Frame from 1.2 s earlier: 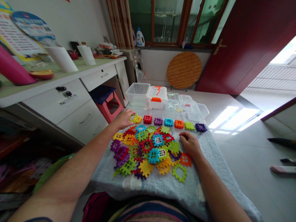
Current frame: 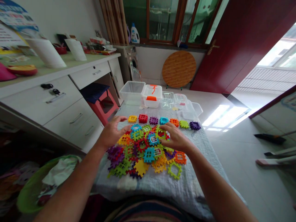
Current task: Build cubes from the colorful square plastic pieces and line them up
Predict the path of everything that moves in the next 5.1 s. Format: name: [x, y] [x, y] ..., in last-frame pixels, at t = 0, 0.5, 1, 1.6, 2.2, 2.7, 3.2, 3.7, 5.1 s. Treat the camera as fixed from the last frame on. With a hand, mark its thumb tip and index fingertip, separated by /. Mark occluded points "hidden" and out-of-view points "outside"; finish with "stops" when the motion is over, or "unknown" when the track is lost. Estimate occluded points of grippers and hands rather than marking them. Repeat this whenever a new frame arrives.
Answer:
green square piece with round hole: [160, 133] [160, 127] [184, 123] stops
lime green open frame piece: [175, 170] [175, 170] [175, 170] [175, 170] [175, 170] [175, 170] [175, 170] [173, 169] [174, 135]
lime green lattice piece: [169, 145] [169, 145] [169, 145] [169, 145] [169, 145] [182, 136] [173, 137] [173, 137] hidden
left hand: [130, 126]/[127, 120] [122, 127]/[120, 125] [117, 128]/[117, 127] [117, 129]/[117, 128] stops
right hand: [161, 140]/[157, 131] [162, 132]/[158, 123] [187, 126]/[182, 120] [186, 127]/[182, 117] [171, 152]/[169, 139] [186, 143]/[179, 129] [182, 152]/[183, 151] [174, 175]/[174, 165] [170, 139]/[174, 136]

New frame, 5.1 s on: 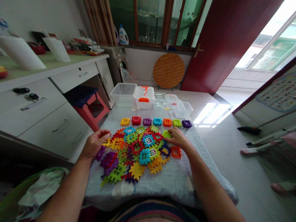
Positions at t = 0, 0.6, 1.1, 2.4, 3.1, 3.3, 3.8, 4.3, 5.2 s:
lime green open frame piece: [167, 134] [177, 124] stops
light green square piece: [155, 129] [155, 129] [155, 129] [155, 129] [155, 129] [154, 129] [154, 129] [129, 133] [124, 134]
left hand: [110, 135]/[109, 133] [110, 135]/[109, 133] [110, 135]/[108, 133] [137, 132]/[140, 131] [152, 129]/[152, 127] [153, 131]/[153, 124] [151, 127]/[153, 124] [127, 132]/[127, 130] [123, 140]/[128, 129]
right hand: [164, 139]/[168, 135] [177, 129]/[176, 121] [179, 126]/[175, 120] [171, 135]/[169, 134] [168, 143]/[158, 133] [168, 143]/[158, 132] [166, 141]/[159, 133] [166, 140]/[162, 134] [167, 138]/[163, 135]

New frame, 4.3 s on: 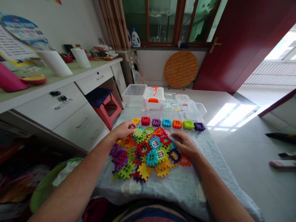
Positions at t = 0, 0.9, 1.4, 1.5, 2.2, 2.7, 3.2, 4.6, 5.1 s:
light green square piece: [138, 133] [133, 133] [140, 136] [140, 136] [124, 120] [127, 122] stops
yellow lattice piece: [116, 140] [116, 140] [116, 140] [116, 140] [116, 140] [116, 140] [116, 140] [118, 132] [139, 138]
left hand: [136, 132]/[136, 130] [133, 140]/[138, 129] [138, 143]/[144, 132] [138, 143]/[144, 134] [123, 125]/[126, 117] [124, 126]/[128, 120] [123, 126]/[128, 121] [119, 130]/[119, 127] [137, 133]/[139, 129]

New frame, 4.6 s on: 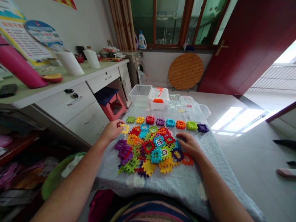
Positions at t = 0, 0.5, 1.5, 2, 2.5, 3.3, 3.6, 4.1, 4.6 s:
yellow lattice piece: [125, 129] [144, 135] [135, 128] [137, 134] [139, 135] [144, 136] stops
left hand: [125, 127]/[125, 125] [142, 130]/[144, 127] [134, 130]/[135, 128] [139, 142]/[144, 135] [139, 141]/[145, 133] [142, 141]/[149, 133] [143, 142]/[149, 134] [143, 142]/[149, 133] [144, 142]/[151, 131]

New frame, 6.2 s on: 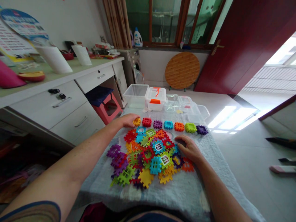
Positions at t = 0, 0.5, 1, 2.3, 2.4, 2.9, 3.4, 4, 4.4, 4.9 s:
red square piece: [119, 160] [119, 160] [119, 160] [119, 160] [119, 160] [120, 158] [128, 147] [132, 135] [133, 132] [135, 136]
left hand: [133, 126]/[140, 119] [133, 126]/[140, 120] [127, 126]/[130, 113] [124, 150]/[130, 143] [117, 159]/[126, 147] [113, 167]/[126, 155] [129, 158]/[133, 142] [134, 144]/[137, 130] [132, 138]/[138, 128] [133, 142]/[140, 134]

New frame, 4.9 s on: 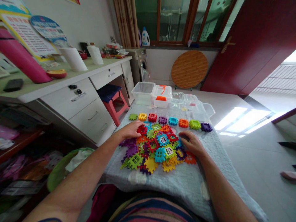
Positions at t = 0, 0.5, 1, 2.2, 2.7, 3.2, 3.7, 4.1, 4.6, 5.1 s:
red square piece: [142, 129] [143, 129] [143, 129] [154, 115] stops
blue piece with white window: [147, 125] [147, 125] [147, 125] [147, 125] [147, 125] [146, 125] [143, 121] [156, 135] [156, 136] [159, 138]
blue piece with white window: [163, 140] [163, 140] [163, 140] [163, 140] [163, 140] [163, 140] [163, 140] [163, 139] [167, 137] [171, 136]
left hand: [140, 134]/[146, 127] [141, 134]/[147, 126] [142, 135]/[148, 127] [151, 120]/[155, 115] [148, 118]/[152, 114] [141, 128]/[145, 128] [141, 127]/[144, 123] [154, 132]/[156, 129] [153, 130]/[157, 130] [137, 127]/[136, 124]
right hand: [182, 140]/[179, 136] [182, 139]/[179, 136] [182, 139]/[179, 136] [183, 140]/[179, 136] [182, 140]/[179, 136] [182, 139]/[179, 136] [176, 139]/[171, 133] [165, 142]/[161, 135] [170, 134]/[170, 133] [170, 141]/[170, 136]

